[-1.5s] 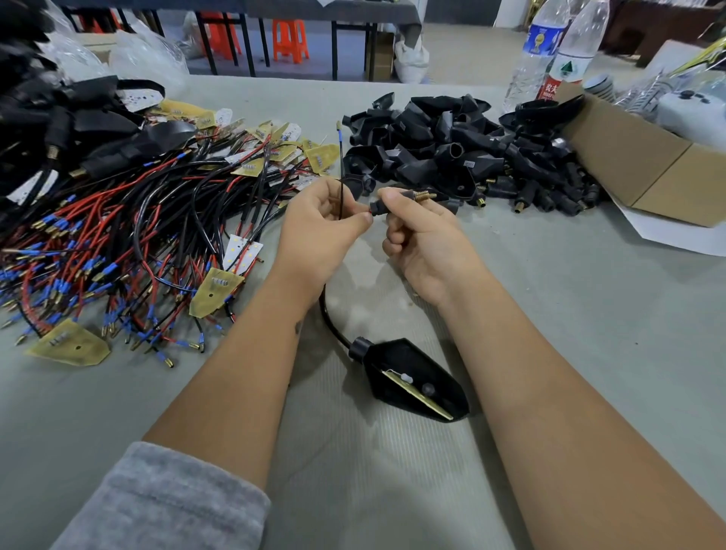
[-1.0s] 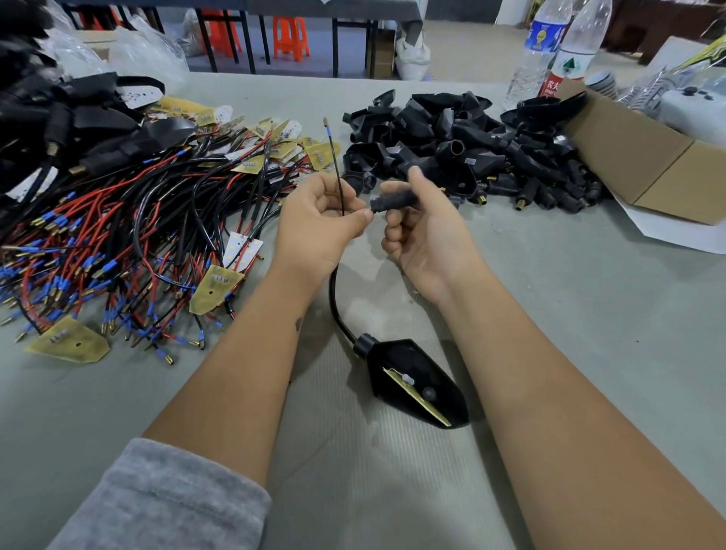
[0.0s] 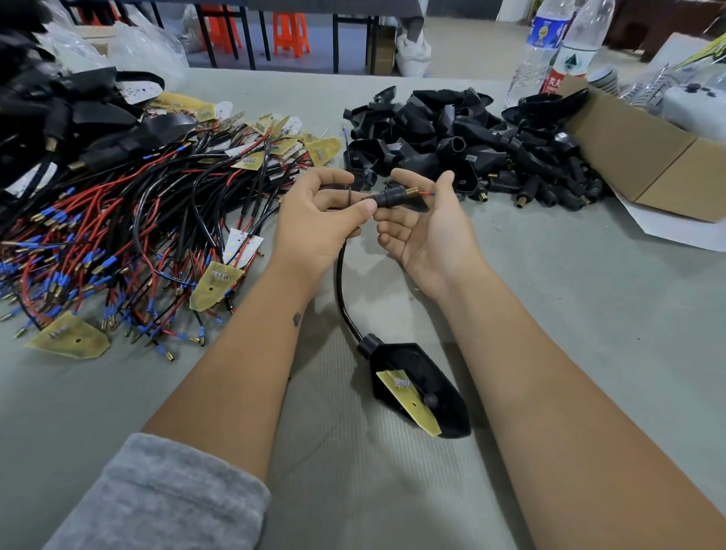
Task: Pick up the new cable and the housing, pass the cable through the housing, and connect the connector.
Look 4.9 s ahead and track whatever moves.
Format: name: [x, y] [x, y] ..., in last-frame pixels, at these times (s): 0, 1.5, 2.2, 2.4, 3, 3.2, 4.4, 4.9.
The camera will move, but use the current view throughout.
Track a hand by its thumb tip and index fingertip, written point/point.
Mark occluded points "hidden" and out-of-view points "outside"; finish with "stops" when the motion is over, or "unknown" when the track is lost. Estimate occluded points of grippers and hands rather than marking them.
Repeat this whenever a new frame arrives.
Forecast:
black lamp housing with wired LED board: [419, 388] [420, 396] [420, 402] [422, 404] [427, 408] [427, 408] [424, 414] [424, 414]
black connector stem with brass thread: [396, 197] [413, 198] [421, 200] [422, 202] [395, 205] [390, 201] stops
left hand: [371, 203]/[349, 177] [375, 197]/[379, 203] [376, 202]/[383, 211] [374, 202]/[381, 213] [354, 184]/[357, 208] [361, 188]/[364, 211] [354, 198]/[361, 196] [366, 204]/[373, 194]
right hand: [443, 173]/[388, 175] [452, 183]/[419, 187] [455, 185]/[424, 187] [452, 182]/[422, 187] [415, 179]/[395, 191] [413, 178]/[391, 184] [393, 184]/[406, 191] [394, 192]/[409, 184]

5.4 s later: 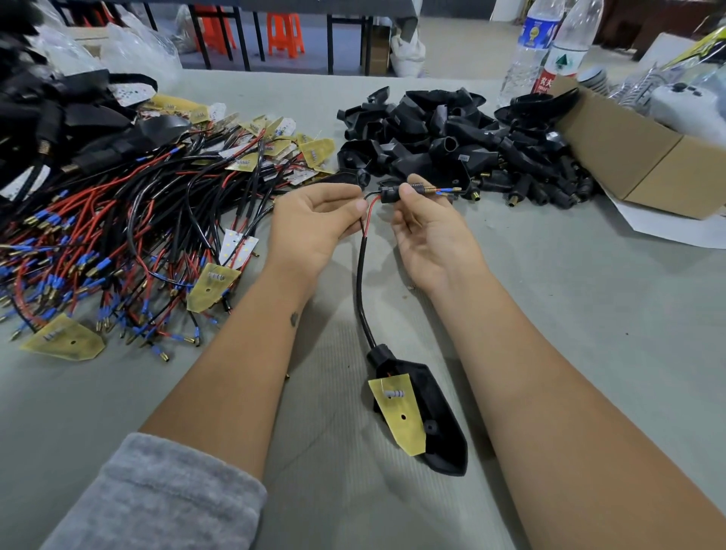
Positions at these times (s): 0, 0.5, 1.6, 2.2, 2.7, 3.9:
black lamp housing with wired LED board: [420, 414] [421, 414] [369, 358] [338, 347] [341, 324] [329, 281]
black connector stem with brass thread: [395, 194] [383, 194] [400, 187] [382, 202] [417, 193] [406, 185]
left hand: [363, 206]/[362, 193] [364, 206]/[361, 190] [351, 204]/[361, 206] [356, 197]/[363, 202] [359, 210]/[370, 208] [362, 217]/[374, 225]
right hand: [396, 191]/[406, 177] [382, 184]/[381, 177] [397, 177]/[398, 176] [380, 185]/[380, 194] [418, 177]/[419, 182] [407, 173]/[403, 180]

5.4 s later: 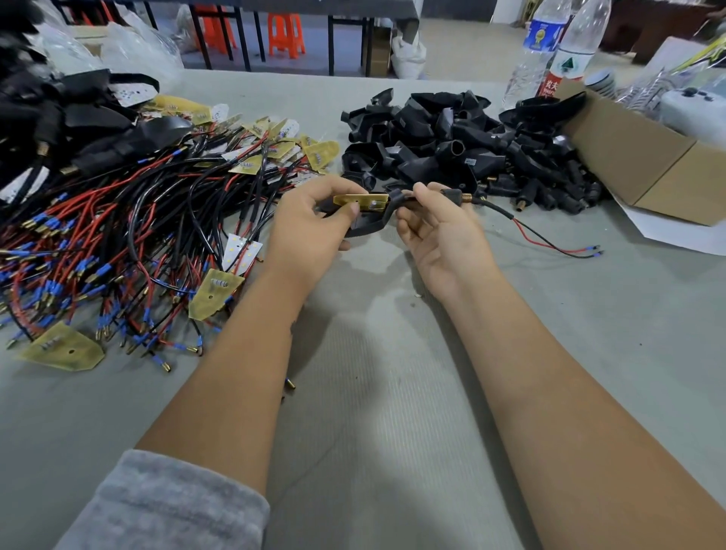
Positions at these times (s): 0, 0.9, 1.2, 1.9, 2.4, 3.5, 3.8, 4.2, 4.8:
black lamp housing with wired LED board: [357, 213] [355, 205] [357, 197] [365, 202] [330, 192] [276, 172] [280, 159] [270, 159] [127, 18]
black connector stem with brass thread: [442, 198] [433, 191] [429, 184] [435, 186] [403, 186] [343, 208] [342, 200] [327, 189] [110, 86]
left hand: [354, 203]/[373, 194] [367, 213]/[363, 177] [366, 213]/[355, 171] [364, 205]/[381, 202] [328, 183]/[332, 181] [261, 163]/[276, 177] [308, 180]/[335, 188] [358, 199]/[377, 212] [120, 119]/[155, 140]
right hand: [412, 187]/[426, 186] [378, 206]/[412, 195] [375, 211]/[420, 186] [392, 204]/[412, 194] [433, 202]/[431, 193] [382, 215]/[375, 223] [375, 208]/[369, 215] [363, 195]/[366, 210] [182, 258]/[121, 212]

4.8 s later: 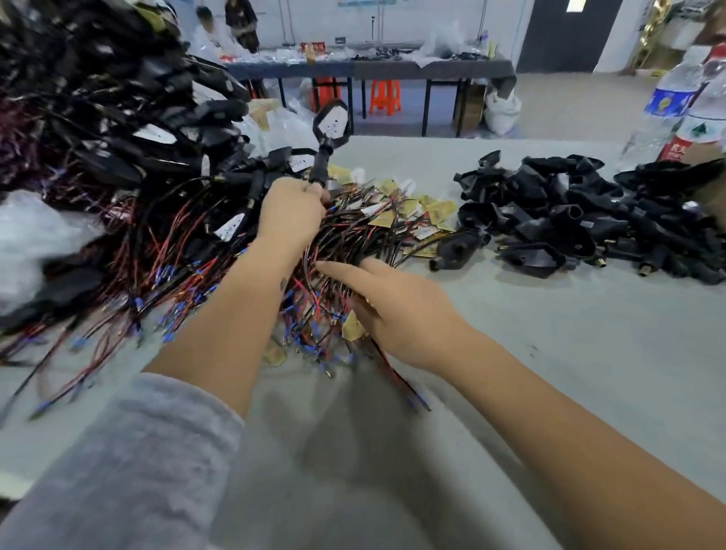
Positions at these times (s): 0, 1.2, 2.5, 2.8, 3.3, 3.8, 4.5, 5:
black lamp housing with wired LED board: [332, 124] [303, 186] stops
black connector stem with brass thread: [320, 170] [273, 214] stops
red-black cable with white LED board: hidden [389, 283] [559, 343] [534, 364] stops
black plastic housing shell: [456, 249] [456, 249] [469, 254] [475, 259] [480, 258] [483, 271] [486, 274] [479, 269]
left hand: [314, 189]/[331, 203] [377, 232]/[373, 227] [441, 269]/[460, 261] [464, 266]/[483, 255] [468, 248]/[480, 258] [475, 254]/[485, 265] [473, 253]/[486, 268] [465, 254]/[482, 268]
right hand: [351, 292]/[318, 256] [468, 282]/[455, 290] [541, 256]/[527, 257] [500, 260]/[488, 265] [499, 269]/[490, 266] [500, 261]/[502, 268] [509, 255]/[498, 252] [496, 258]/[496, 263]

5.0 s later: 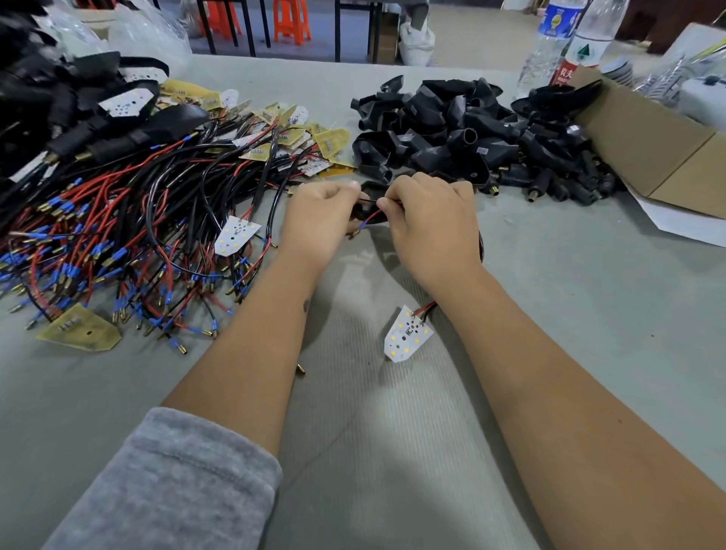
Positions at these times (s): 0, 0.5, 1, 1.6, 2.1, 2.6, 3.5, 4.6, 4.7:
black plastic housing shell: [370, 204] [370, 199] [373, 198] [378, 188] [389, 193] [383, 192] [386, 197] stops
left hand: [354, 187]/[371, 203] [362, 188]/[370, 192] [362, 188]/[369, 195] [361, 197]/[347, 178] [375, 197]/[370, 177] [372, 208]/[375, 180] [382, 209]/[372, 184] [355, 165]/[372, 159] [335, 159]/[353, 154]
right hand: [385, 189]/[388, 196] [380, 192]/[386, 197] [397, 182]/[388, 176] [409, 177]/[404, 178] [408, 178]/[402, 183] [392, 194]/[381, 191] [397, 198]/[409, 186] [399, 215]/[390, 194] [401, 217]/[393, 190]

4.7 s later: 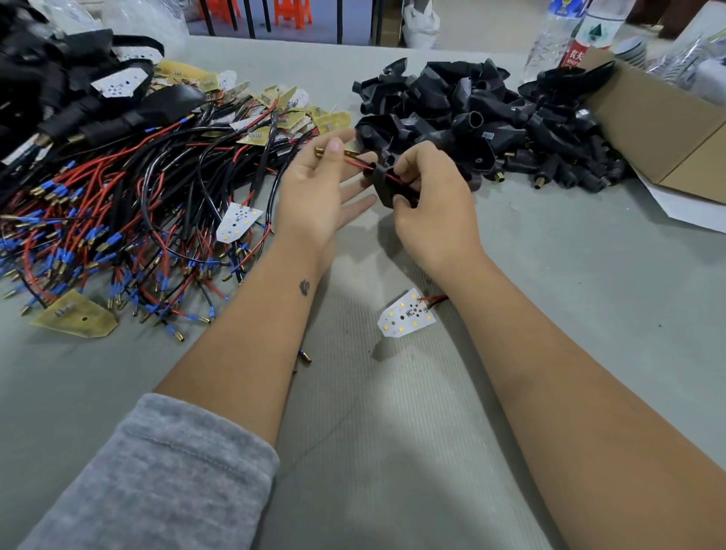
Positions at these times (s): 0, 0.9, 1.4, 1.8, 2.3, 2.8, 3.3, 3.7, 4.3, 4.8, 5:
red-black cable with white LED board: [436, 298] [426, 280] [384, 194] [398, 182] [309, 152] [322, 147] [297, 140] [300, 141] [305, 145] [297, 143] [298, 142]
black plastic housing shell: [390, 181] [403, 168] [365, 165] [375, 169] [371, 170] [388, 188] [385, 169] [387, 176] [398, 181] stops
left hand: [336, 142]/[355, 137] [358, 148]/[368, 162] [306, 141]/[343, 143] [334, 148]/[358, 155] [313, 146]/[344, 151] [368, 163]/[379, 172] [332, 150]/[349, 152] [338, 150]/[355, 154] [345, 150]/[359, 154] [316, 139]/[324, 156] [319, 143]/[328, 155]
right hand: [403, 203]/[396, 175] [418, 167]/[416, 174] [383, 206]/[376, 187] [405, 186]/[397, 186] [386, 201]/[388, 181] [393, 194]/[387, 183] [407, 178]/[406, 168] [403, 168]/[416, 186] [396, 177]/[393, 180] stops

